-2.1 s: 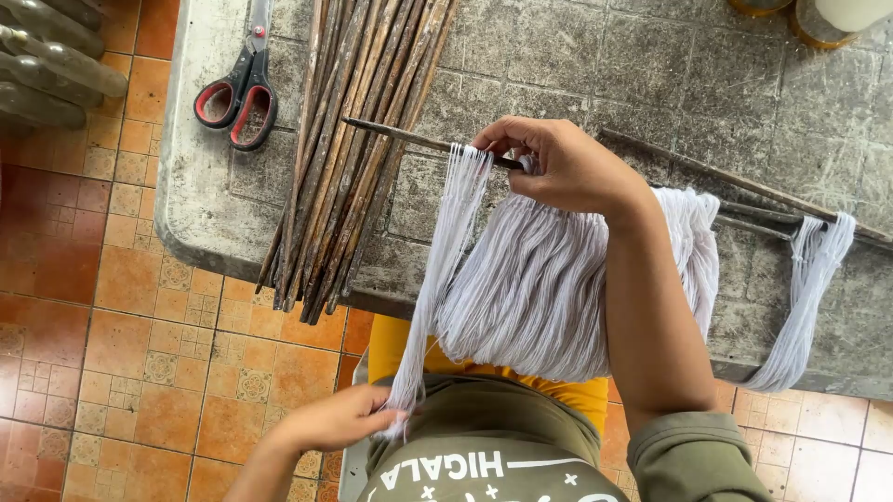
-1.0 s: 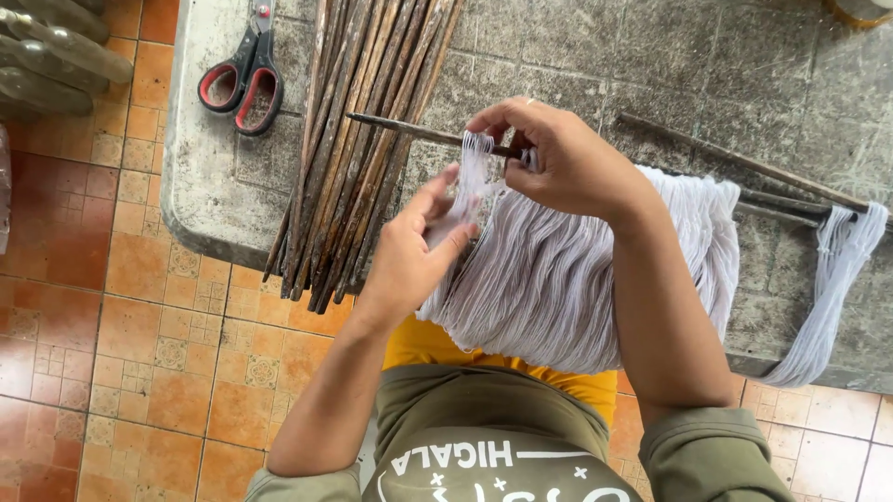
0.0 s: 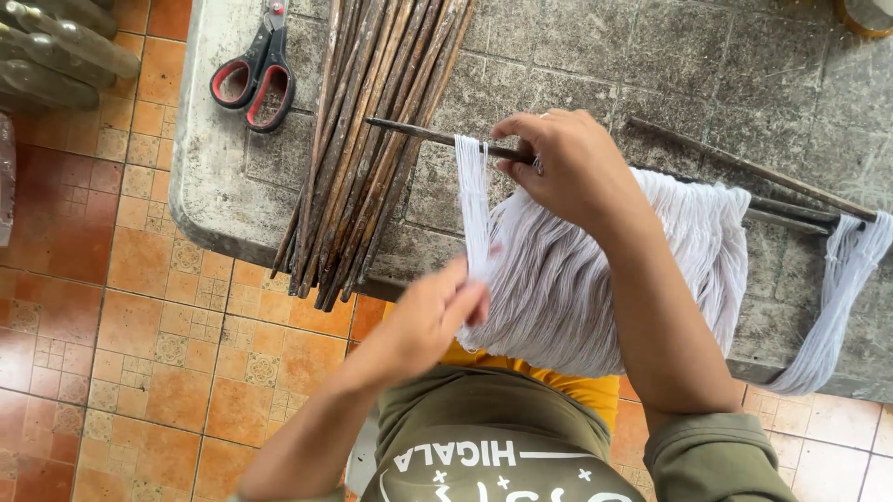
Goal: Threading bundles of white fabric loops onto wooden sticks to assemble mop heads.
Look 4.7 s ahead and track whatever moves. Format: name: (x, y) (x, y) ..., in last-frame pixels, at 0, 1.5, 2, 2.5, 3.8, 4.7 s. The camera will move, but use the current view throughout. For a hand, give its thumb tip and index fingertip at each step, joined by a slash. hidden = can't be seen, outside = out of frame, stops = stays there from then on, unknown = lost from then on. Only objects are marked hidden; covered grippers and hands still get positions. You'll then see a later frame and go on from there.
small bundle of white fabric loops: (476, 223) (457, 236) (469, 219) (456, 233) (456, 224) (459, 223)
left hand: (482, 288)/(486, 314) (404, 411)/(387, 391) (455, 259)/(479, 251) (378, 398)/(382, 391) (462, 185)/(449, 179) (479, 183)/(473, 187)
right hand: (503, 170)/(494, 140) (469, 164)/(460, 128) (477, 160)/(466, 125) (481, 152)/(471, 122) (478, 164)/(473, 123) (486, 166)/(478, 119)

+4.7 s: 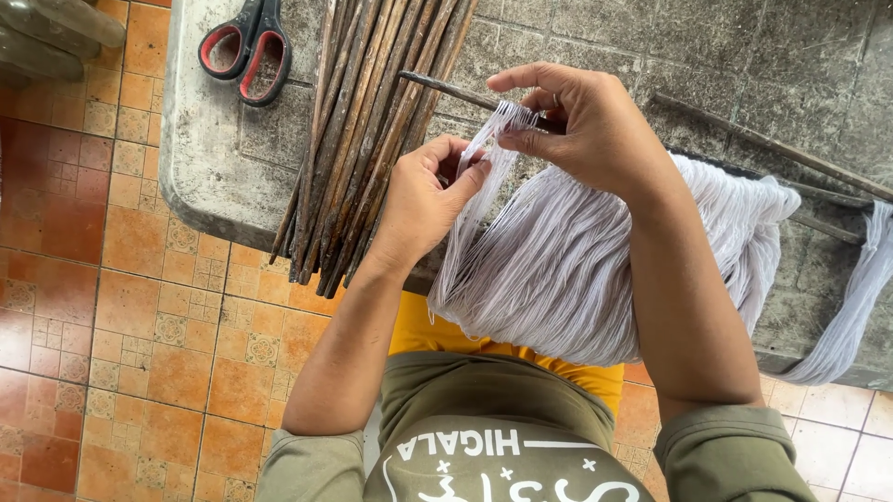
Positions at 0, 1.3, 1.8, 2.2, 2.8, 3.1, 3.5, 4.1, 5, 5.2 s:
left hand: (492, 163)/(486, 168) (499, 163)/(493, 146) (485, 152)/(478, 158) (505, 154)/(483, 150) (491, 154)/(477, 131) (511, 159)/(509, 151) (493, 149)/(496, 140) (502, 149)/(487, 155) (469, 279)/(439, 273) (454, 248)/(432, 238)
right hand: (500, 145)/(493, 92) (510, 147)/(503, 90) (516, 147)/(504, 84) (511, 148)/(502, 88) (512, 147)/(504, 84) (513, 146)/(503, 85) (516, 144)/(507, 83) (534, 153)/(513, 102) (528, 135)/(487, 93) (538, 135)/(489, 93)

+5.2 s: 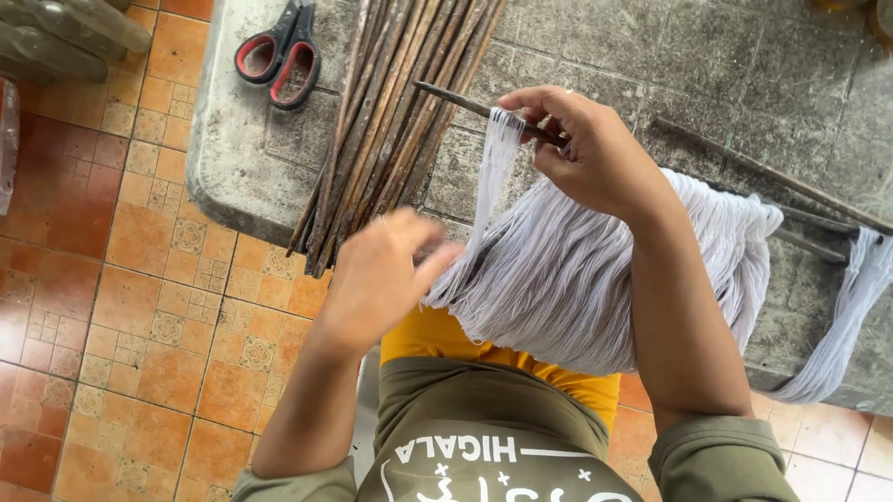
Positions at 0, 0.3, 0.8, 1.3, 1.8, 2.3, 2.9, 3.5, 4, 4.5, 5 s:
dark pointed wooden stick: (561, 142) (566, 135) (570, 131) (570, 129) (561, 129) (560, 135) (538, 139) hidden hidden (593, 170) (593, 170)
small bundle of white fabric loops: (488, 202) (485, 201) (486, 199) (484, 198) (489, 195) (497, 197) (486, 192) (509, 192) (710, 284) (812, 332) (843, 320)
long brown wooden stick: hidden hidden (406, 143) (314, 147) (197, 206) (223, 174) (420, 212) (495, 169) (862, 282) (857, 219) (866, 237)
left hand: (464, 250)/(442, 241) (453, 151)/(446, 115) (412, 196)/(423, 172) (298, 195)/(335, 143) (336, 170)/(355, 156) (407, 164)/(428, 152) (438, 209)/(441, 192) (469, 260)/(519, 223) unknown
right hand: (547, 149)/(504, 108) (549, 159)/(503, 113) (549, 161)/(507, 115) (539, 155)/(513, 121) (536, 163)/(536, 129) (537, 165)/(528, 136) (498, 167)/(494, 141) (609, 150)/(561, 136) (843, 427)/(853, 454) (780, 434)/(751, 445) (849, 415)/(853, 385)

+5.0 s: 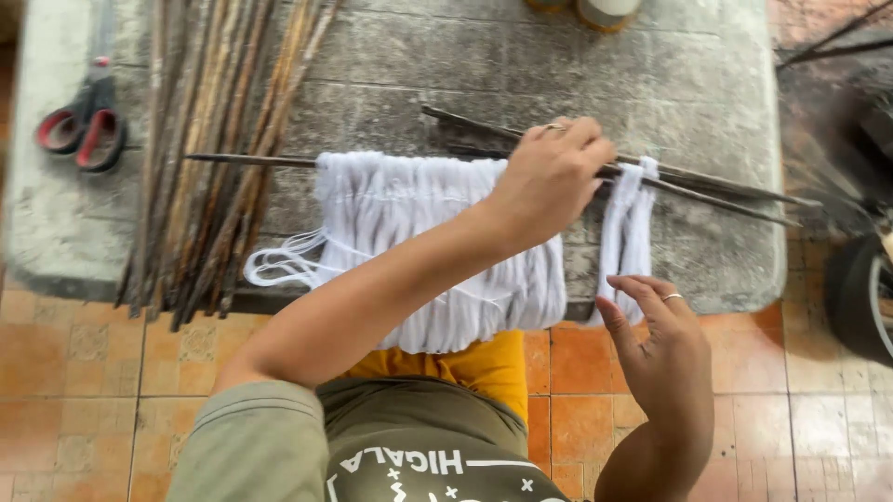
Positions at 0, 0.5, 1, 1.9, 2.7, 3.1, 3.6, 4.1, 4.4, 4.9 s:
large bundle of white fabric loops: (426, 237) (426, 237) (395, 261) (393, 258) (399, 242) (407, 258) (358, 325) (267, 377) (330, 390) (360, 241)
dark pointed wooden stick: (419, 169) (419, 169) (366, 145) (370, 139) (428, 167) (457, 207) (481, 276) (395, 307) (395, 355) (383, 130)
left hand: (592, 174)/(598, 169) (289, 268)/(306, 227) (322, 234)/(324, 231) (310, 289)/(301, 311) (245, 189)/(248, 146) (292, 220)/(288, 187) (67, 346)/(80, 264) outside (79, 382)/(80, 368) (245, 150)/(222, 145)
right hand: (604, 304)/(609, 281) (370, 192)/(341, 157) (260, 178)/(258, 168) (254, 151)/(254, 146) (507, 169)/(491, 157) (532, 230)/(530, 213) (700, 350)/(688, 242) (625, 374)/(594, 221) (535, 422)/(507, 251) (413, 369)/(413, 359)

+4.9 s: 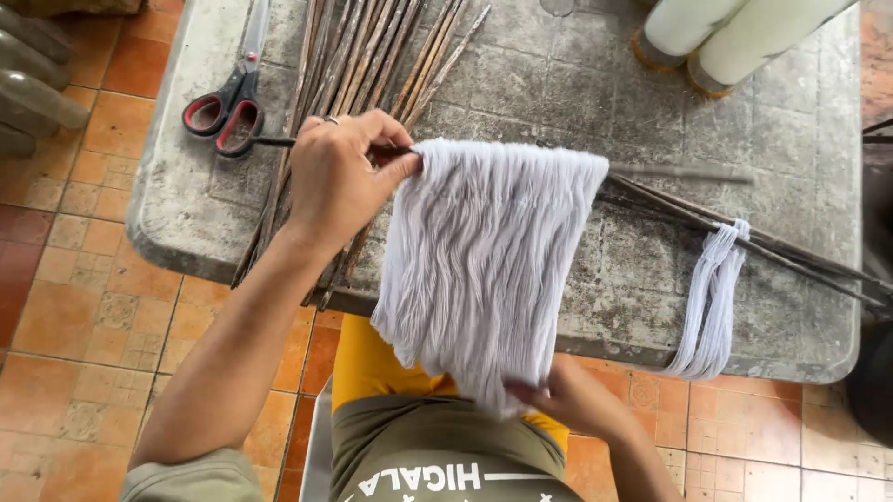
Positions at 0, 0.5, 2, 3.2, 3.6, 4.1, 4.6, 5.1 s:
large bundle of white fabric loops: (481, 258) (489, 285) (480, 266) (480, 272) (485, 267) (490, 274) (494, 274) (492, 284)
dark pointed wooden stick: (502, 156) (509, 185) (480, 172) (467, 178) (467, 175) (476, 185) (471, 183) (466, 190)
left hand: (418, 160)/(403, 153) (476, 190)/(471, 174) (431, 190)/(432, 189) (425, 201)/(415, 199) (432, 210)/(424, 180) (420, 179)/(421, 185) (422, 307)/(401, 357) (354, 423)/(316, 436)
right hand: (511, 389)/(506, 378) (477, 199)/(483, 153) (474, 194)/(460, 166) (423, 189)/(411, 146) (433, 185)/(420, 148) (474, 201)/(460, 176) (470, 197)/(420, 173) (439, 203)/(436, 192)

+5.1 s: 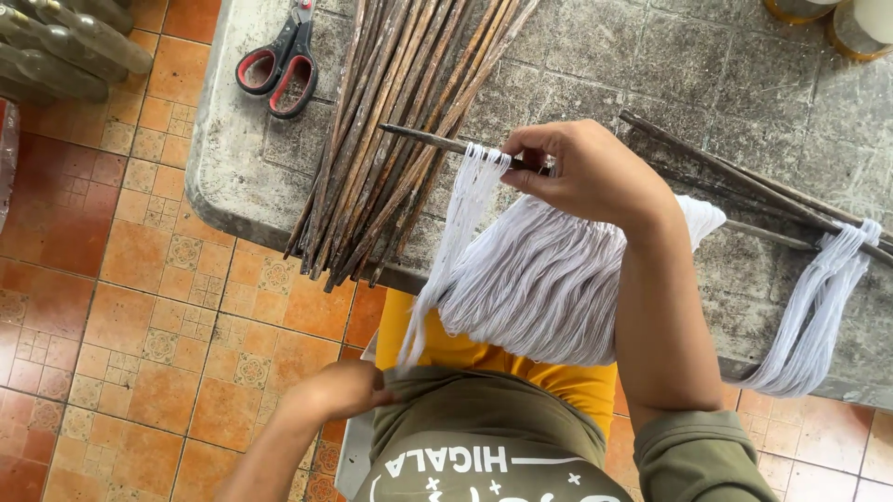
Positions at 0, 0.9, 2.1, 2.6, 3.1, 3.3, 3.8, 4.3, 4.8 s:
large bundle of white fabric loops: (558, 276) (540, 269) (548, 261) (550, 262) (551, 259) stops
dark pointed wooden stick: (539, 169) (508, 146) (517, 145) (519, 145) (520, 145) (520, 145) (521, 149) (524, 151) (528, 150)
left hand: (400, 398)/(363, 407) (456, 193)/(455, 177) (460, 182)/(459, 189) (459, 184)/(446, 187) (461, 181)/(459, 184) (455, 180)/(447, 181) (455, 185)/(467, 165) (472, 189)/(463, 193) (470, 186)/(451, 188)
right hand: (506, 183)/(503, 169) (465, 174)/(452, 131) (475, 169)/(460, 132) (472, 167)/(462, 132) (472, 168)/(462, 131) (469, 169)/(461, 130) (479, 171)/(468, 133) stops

